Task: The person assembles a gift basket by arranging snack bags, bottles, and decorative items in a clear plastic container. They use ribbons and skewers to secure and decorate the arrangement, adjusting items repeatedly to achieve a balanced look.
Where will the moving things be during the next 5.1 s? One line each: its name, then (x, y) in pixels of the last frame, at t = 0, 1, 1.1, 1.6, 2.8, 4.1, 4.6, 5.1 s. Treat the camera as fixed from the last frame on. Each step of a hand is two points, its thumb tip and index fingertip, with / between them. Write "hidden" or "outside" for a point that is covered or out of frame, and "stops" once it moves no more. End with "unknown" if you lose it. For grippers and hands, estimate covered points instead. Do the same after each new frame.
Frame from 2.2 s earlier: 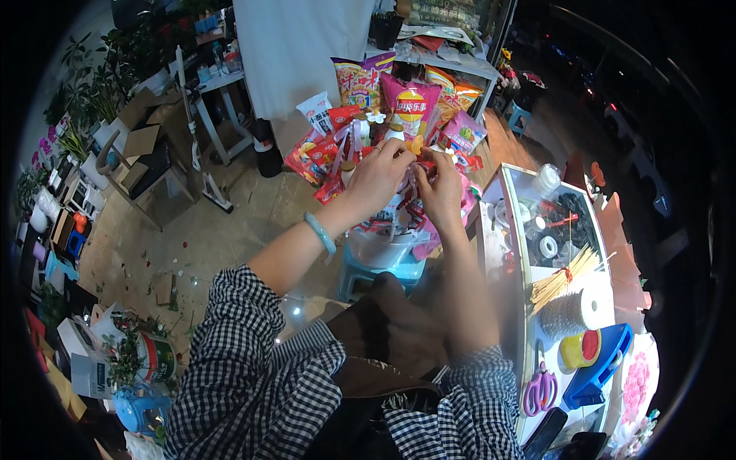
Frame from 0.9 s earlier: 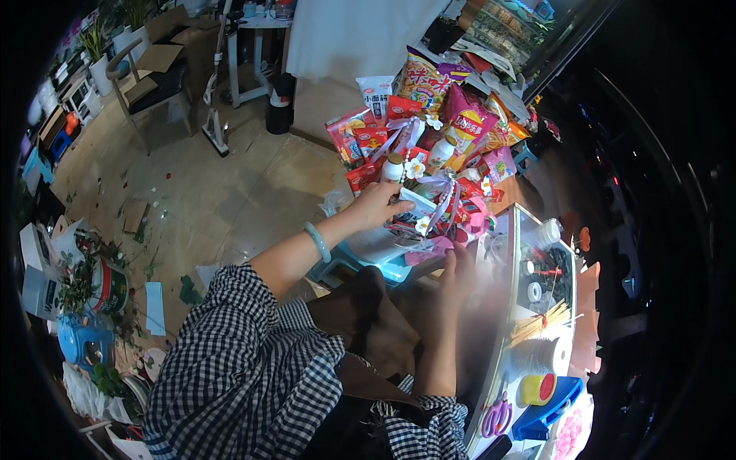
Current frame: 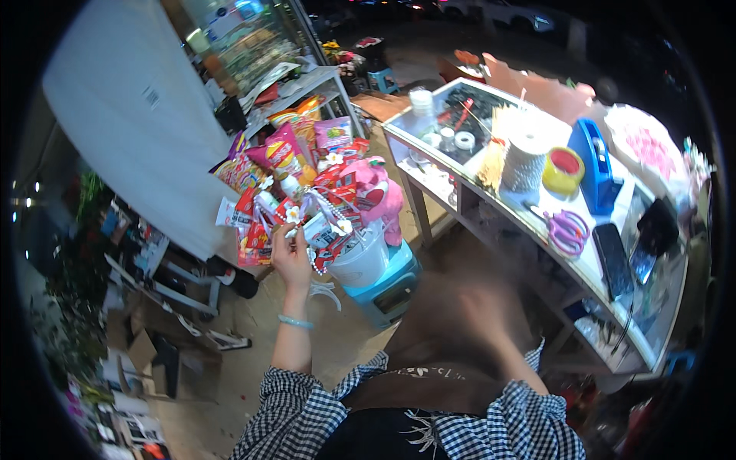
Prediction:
left hand: (304, 229)/(297, 223) (357, 245)/(351, 228) (349, 236)/(344, 221) (297, 202)/(294, 208) (298, 189)/(292, 179) (312, 194)/(312, 180) (303, 192)/(297, 177) (436, 232)/(433, 219)
right hand: (463, 296)/(463, 289) (489, 319)/(488, 314) (489, 319)/(488, 314) (492, 323)/(491, 319) (479, 320)/(479, 316) (560, 157)/(557, 150) (549, 146)/(554, 121) (525, 153)/(528, 111)

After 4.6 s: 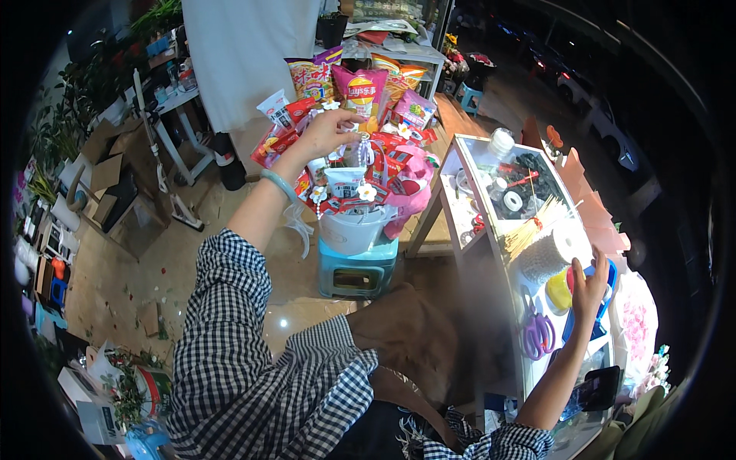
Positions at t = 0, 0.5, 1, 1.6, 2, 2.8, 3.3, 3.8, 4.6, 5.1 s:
spool of white pearl string: (549, 253) (548, 251) (584, 251) (564, 259) (555, 260) (556, 271) (558, 269) (571, 273) (493, 319) (573, 269)
left hand: (358, 137)/(362, 121) (447, 256)/(451, 244) (484, 298)/(491, 292) (529, 283)/(538, 265) (506, 294)/(515, 288) (534, 285)/(538, 271) (523, 323)/(522, 316) (481, 290)/(487, 284) (503, 173)/(513, 209) (452, 349)/(444, 353)
right hand: (575, 261)/(593, 246) (552, 250)/(579, 221) (598, 259)/(622, 243) (593, 279)/(582, 259) (581, 280)/(573, 263) (558, 290)/(596, 279) (573, 288)/(587, 277) (595, 306)/(578, 278) (498, 328)/(523, 292) (601, 294)/(594, 274)

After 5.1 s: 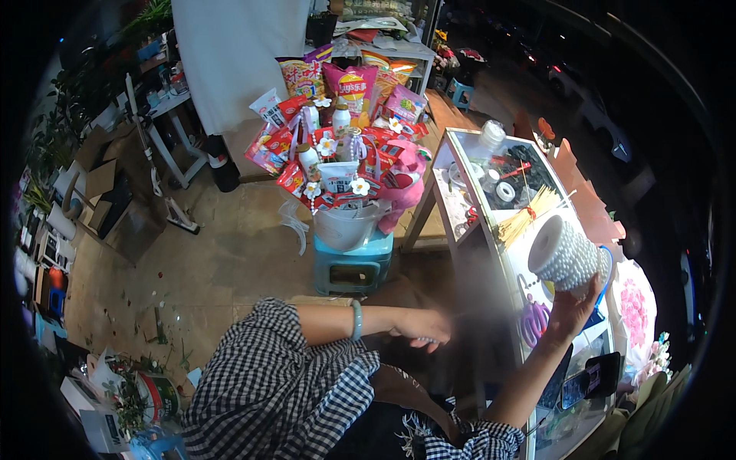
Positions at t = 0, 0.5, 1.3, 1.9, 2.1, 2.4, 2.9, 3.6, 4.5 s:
spool of white pearl string: (568, 255) (550, 258) (557, 243) (548, 239) (545, 240) stops
purple-handled scissors: (532, 319) (532, 319) (532, 319) (532, 319) (532, 319) (537, 307) (538, 296) (533, 271) (541, 318)
short pearl strand: hidden hidden (450, 251) (472, 270) (463, 256) (445, 249) (432, 261) (453, 285) (417, 284)
left hand: (451, 339)/(443, 344) (518, 309)/(526, 297) (474, 237)/(476, 250) (477, 269)/(480, 275) (467, 255)/(471, 262) (446, 254)/(449, 258) (428, 263)/(431, 271) (439, 283)/(437, 291) (408, 270)/(412, 280)
right hand: (598, 279)/(589, 260) (586, 283)/(575, 259) (581, 244)/(587, 232) (545, 235)/(576, 231) (541, 235)/(579, 226) (533, 322)/(552, 300) (534, 306)/(547, 279) (520, 271)/(529, 268) (431, 338)/(437, 324)

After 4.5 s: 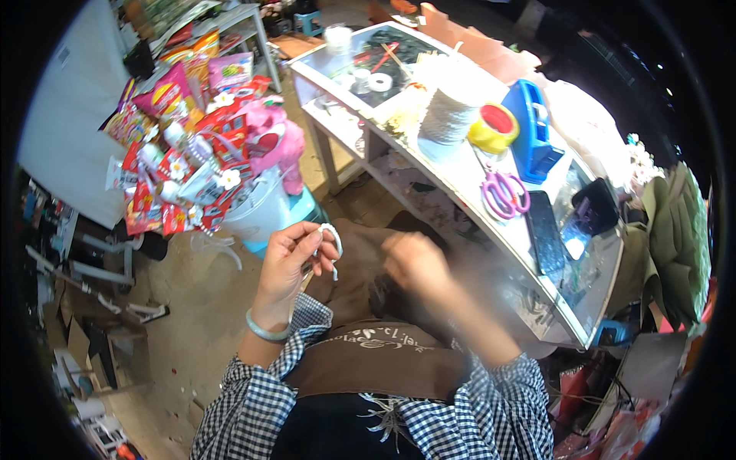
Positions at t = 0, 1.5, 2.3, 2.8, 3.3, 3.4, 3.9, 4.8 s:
thin lilac ribbon: hidden (321, 279) (321, 279) (334, 274) (329, 255) (328, 250) (320, 214) (249, 330)
left hand: (313, 232)/(326, 236) (275, 280)/(288, 280) (332, 291)/(331, 294) (347, 291)/(341, 287) (353, 287)/(346, 285) (351, 283)/(345, 281) (331, 242)/(338, 246) (253, 317)/(265, 317)
right hand: (397, 269)/(394, 252) (434, 303)/(435, 295) (428, 306)/(431, 303) (416, 288)/(419, 286) (411, 282)/(413, 280) (411, 280)/(413, 278) (413, 275)/(413, 271) (210, 99)/(222, 92)

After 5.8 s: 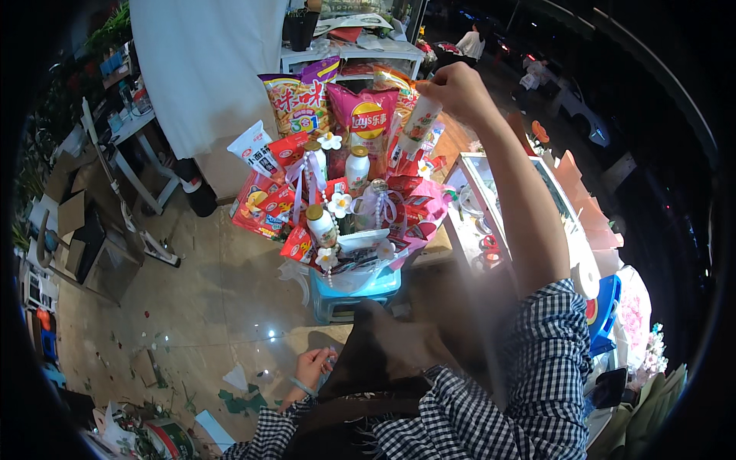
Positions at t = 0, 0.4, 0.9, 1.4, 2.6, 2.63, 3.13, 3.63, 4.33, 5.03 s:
thin lilac ribbon: (328, 363) (330, 363) (331, 360) (328, 356) (325, 353) (324, 354) (322, 342) stops
small drink bottle on skewers: (420, 120) (398, 143) (402, 153) (402, 160) (404, 163) (404, 162) (427, 155) (434, 146) (424, 156) (402, 164)
right hand: (418, 91)/(433, 95) (399, 119)/(413, 124) (397, 125)/(403, 130) (392, 157)/(404, 135) (404, 173)/(398, 152) (406, 173)/(399, 152) (429, 154)/(427, 138) (433, 140)/(433, 126) (429, 161)/(424, 138) (404, 173)/(398, 155)

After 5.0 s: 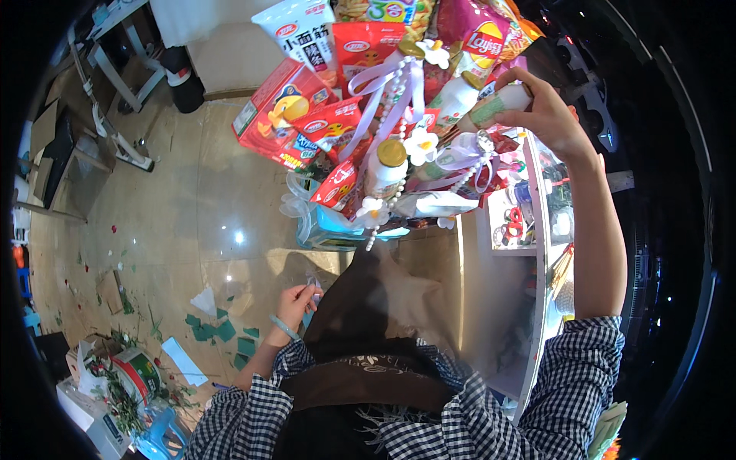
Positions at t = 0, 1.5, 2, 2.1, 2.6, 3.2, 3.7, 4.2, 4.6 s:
thin lilac ribbon: (313, 292) (301, 281) (299, 287) (300, 287) (302, 301) (350, 296) (365, 292) (360, 291) (358, 291)
small drink bottle on skewers: (499, 106) hidden hidden hidden hidden (476, 105) (557, 89) (578, 72) (605, 64)
left hand: (312, 287)/(320, 293) (305, 267)/(309, 276) (303, 268)/(306, 276) (303, 268)/(307, 275) (308, 290)/(315, 288) (351, 295)/(354, 300) (385, 300)/(378, 299) (379, 300)/(375, 299) (378, 300)/(374, 299)
right hand: (498, 118)/(496, 91) (422, 85)/(428, 77) (420, 91)/(424, 84) (420, 89)/(424, 79) (450, 97)/(454, 66) (473, 118)/(475, 95) (566, 84)/(560, 73) (592, 62)/(583, 60) (625, 56)/(612, 44)

